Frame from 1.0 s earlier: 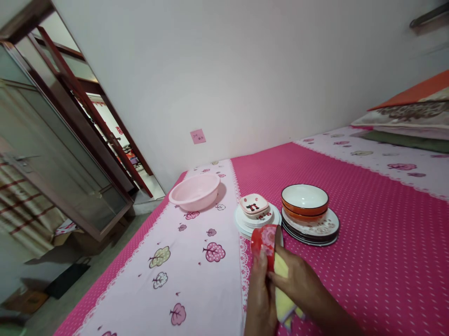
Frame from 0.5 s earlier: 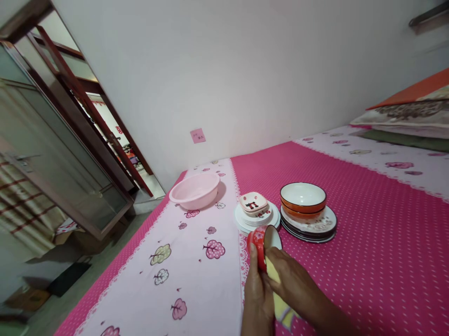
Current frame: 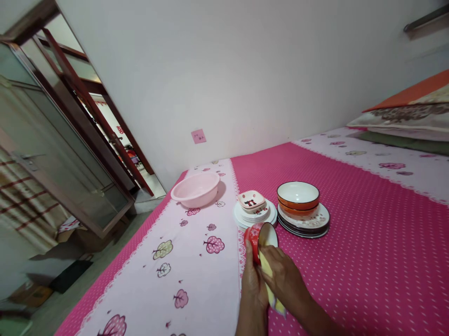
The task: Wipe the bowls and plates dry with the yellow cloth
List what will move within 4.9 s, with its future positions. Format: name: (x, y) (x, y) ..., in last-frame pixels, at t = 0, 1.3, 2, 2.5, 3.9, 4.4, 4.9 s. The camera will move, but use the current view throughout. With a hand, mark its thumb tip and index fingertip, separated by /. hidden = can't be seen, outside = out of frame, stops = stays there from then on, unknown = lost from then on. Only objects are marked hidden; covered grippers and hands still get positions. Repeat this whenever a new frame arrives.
red floral bowl: (260, 242) (259, 244) (260, 245) (261, 242) (280, 245) (282, 244) (270, 247)
yellow cloth: (270, 283) (267, 272) (270, 272) (271, 270) (290, 278) (286, 280) (281, 282)
left hand: (249, 241)/(262, 237) (247, 250)/(267, 247) (250, 249)/(268, 246) (250, 246)/(267, 241) (261, 244)/(280, 238) (264, 246)/(272, 236) (254, 241)/(270, 238)
right hand: (262, 263)/(257, 253) (263, 266)/(258, 248) (262, 264)/(261, 247) (261, 261)/(263, 247) (273, 269)/(276, 253) unknown

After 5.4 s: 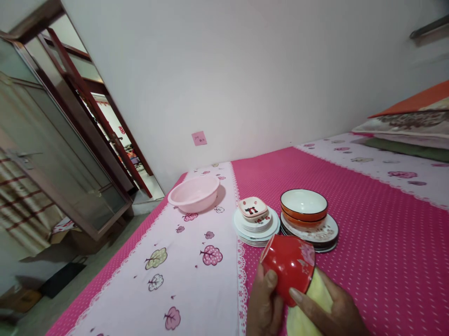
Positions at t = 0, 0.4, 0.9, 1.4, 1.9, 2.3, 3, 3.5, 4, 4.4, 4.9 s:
yellow cloth: (311, 302) (299, 302) (301, 304) (320, 309) (300, 310) (313, 312) (305, 305) (306, 309) (321, 305) (311, 303) (311, 304)
left hand: (272, 269)/(279, 251) (266, 262)/(280, 257) (265, 262)/(281, 256) (283, 266)/(287, 252) (271, 259)/(283, 255) (276, 263)/(278, 249) (269, 257)/(287, 251) (269, 258)/(288, 254) (275, 263)/(292, 256) (272, 261)/(296, 257) (271, 259)/(297, 259)
right hand: (290, 285)/(287, 267) (281, 291)/(283, 272) (282, 292)/(282, 272) (297, 275)/(294, 264) (286, 291)/(281, 267) (293, 286)/(285, 265) (286, 292)/(286, 271) (289, 295)/(285, 271) (299, 285)/(292, 267) (291, 294)/(290, 273) (292, 297)/(289, 268)

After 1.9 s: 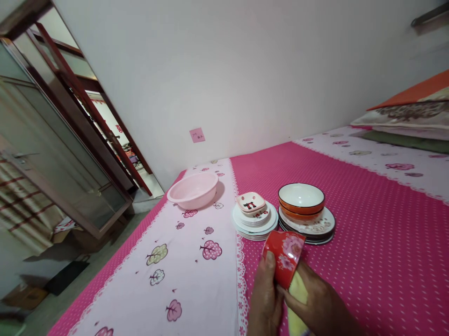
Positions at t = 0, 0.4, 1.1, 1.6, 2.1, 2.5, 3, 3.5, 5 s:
yellow cloth: (297, 300) (308, 301) (301, 294) (302, 298) (316, 293) (307, 293) (307, 294) (323, 301) (304, 305)
left hand: (268, 251)/(280, 247) (273, 255)/(275, 242) (267, 250)/(284, 244) (266, 251)/(284, 247) (272, 256)/(288, 248) (269, 253)/(293, 249) (268, 252)/(294, 251) unknown
right hand: (283, 282)/(279, 259) (289, 277)/(282, 257) (283, 282)/(283, 263) (285, 286)/(283, 263) (295, 275)/(289, 259) (287, 284)/(287, 265) (288, 287)/(286, 260) (296, 280)/(287, 264) (286, 290)/(285, 271)

